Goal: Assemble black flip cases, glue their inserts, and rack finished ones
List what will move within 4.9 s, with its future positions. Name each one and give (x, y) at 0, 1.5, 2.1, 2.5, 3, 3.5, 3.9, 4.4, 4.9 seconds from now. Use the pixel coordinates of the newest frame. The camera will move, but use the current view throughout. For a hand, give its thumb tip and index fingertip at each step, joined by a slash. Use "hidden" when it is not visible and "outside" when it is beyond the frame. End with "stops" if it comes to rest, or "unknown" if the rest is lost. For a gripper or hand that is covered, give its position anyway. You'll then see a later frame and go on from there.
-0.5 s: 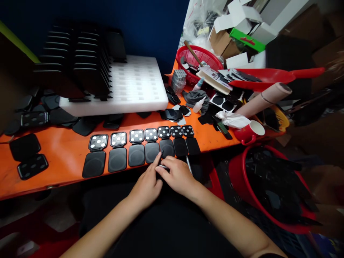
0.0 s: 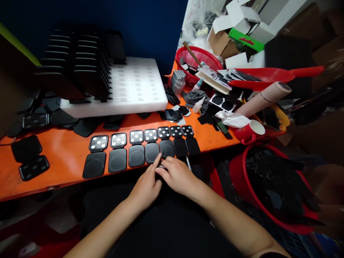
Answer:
black flip case with dotted insert: (160, 168) (153, 168) (156, 172) (151, 171) (149, 171) (155, 179) (156, 177) (149, 171) (156, 182)
thin silver metal rod: (162, 167) (167, 166) (166, 174) (165, 177) (161, 172) (166, 181) (167, 178) (162, 176) (168, 185)
left hand: (158, 178)/(159, 153) (155, 163)/(158, 159) (150, 177)/(158, 163) (150, 170)/(152, 164) (151, 170)/(154, 162) (154, 180)/(159, 169) (154, 180)/(159, 168) (150, 168)/(151, 161) (153, 181)/(159, 170)
right hand: (158, 168)/(160, 170) (163, 153)/(159, 163) (159, 163)/(162, 170) (160, 159)/(157, 169) (156, 162)/(154, 171) (157, 171)/(162, 178) (158, 164)/(159, 174) (156, 168)/(153, 176) (160, 168)/(160, 175)

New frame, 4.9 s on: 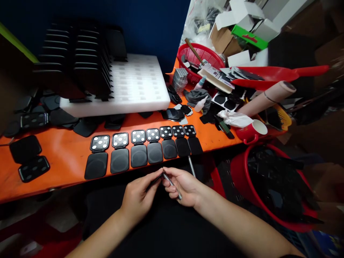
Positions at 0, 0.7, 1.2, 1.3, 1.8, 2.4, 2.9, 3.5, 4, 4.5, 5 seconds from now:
black flip case with dotted insert: (160, 183) (168, 175) (206, 136) (204, 136) (200, 132) (202, 132) (204, 137) stops
black flip case with dotted insert: (30, 159) (30, 159) (30, 159) (30, 159) (30, 159) (30, 159) (21, 159) (123, 175) (148, 160) (135, 162) (143, 160)
thin silver metal rod: (173, 186) (186, 174) hidden hidden hidden hidden (180, 154) (168, 161) (177, 160) (168, 176) (159, 170)
left hand: (157, 182)/(164, 171) (165, 156)/(163, 155) (191, 159)/(196, 150) (192, 159)/(196, 149) (203, 165)/(209, 150) (205, 166)/(210, 150) (44, 162)/(13, 159) (109, 177)/(109, 164) (137, 158)/(134, 147) (140, 161)/(144, 149) (139, 150)/(147, 141)
right hand: (164, 168)/(164, 175) (177, 176)/(179, 182) (212, 136)/(215, 142) (210, 137)/(213, 142) (205, 132)/(199, 125) (207, 129)/(200, 125) (176, 152)/(167, 150) (155, 163)/(153, 154) (165, 157)/(164, 162) (163, 177)/(161, 182) (145, 176)/(154, 165)

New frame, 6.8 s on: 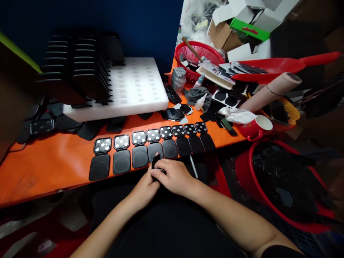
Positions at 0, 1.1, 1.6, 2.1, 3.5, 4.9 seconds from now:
black flip case with dotted insert: (156, 166) (155, 172) (159, 172) (154, 170) (143, 173) (78, 163)
thin silver metal rod: hidden hidden hidden hidden (160, 179) (176, 169)
left hand: (161, 181)/(163, 161) (161, 171)/(158, 157) (157, 175)/(159, 157) (157, 168)/(158, 158) (145, 171)/(145, 165) (75, 148)/(64, 139)
right hand: (153, 171)/(155, 173) (160, 160)/(158, 168) (161, 164)/(161, 172) (158, 159)/(157, 168) (155, 168)/(153, 178) (173, 161)/(173, 166)

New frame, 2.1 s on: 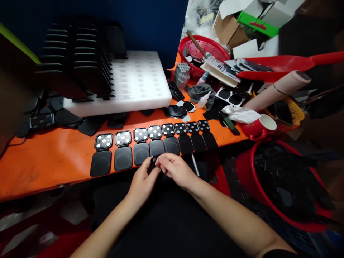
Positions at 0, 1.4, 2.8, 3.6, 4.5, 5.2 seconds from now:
black flip case with dotted insert: (155, 168) (145, 170) (78, 159) (83, 154) stops
thin silver metal rod: hidden (162, 177) (178, 167) stops
small white glue bottle: (203, 101) (203, 101) (203, 101) (203, 101) (212, 113) (219, 122)
left hand: (159, 166)/(160, 156) (147, 168)/(146, 163) (75, 143)/(63, 133) (84, 143)/(75, 128) (187, 158)/(189, 144) (136, 146)/(136, 136)
right hand: (160, 157)/(159, 166) (157, 166)/(155, 176) (175, 159)/(174, 164) (188, 156)/(187, 149) (215, 109)/(213, 108) (223, 116)/(220, 114)

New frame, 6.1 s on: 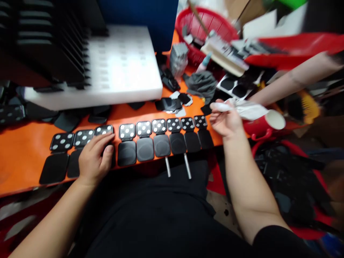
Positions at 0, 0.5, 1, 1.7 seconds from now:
small white glue bottle: (220, 108) (200, 97) stops
pink bottle with blue cap: (203, 65) (203, 65) (203, 62) (171, 150)
right hand: (227, 100)/(219, 101) (205, 86)/(198, 92) (208, 57)/(210, 51) (180, 119)/(173, 119)

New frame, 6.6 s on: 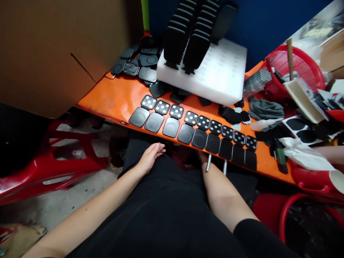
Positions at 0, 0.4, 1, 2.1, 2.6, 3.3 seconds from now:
pink bottle with blue cap: hidden hidden (179, 163) (269, 90) (272, 90) (291, 82)
left hand: (159, 144)/(164, 146) (160, 143)/(164, 143) (179, 159)/(182, 155) unknown

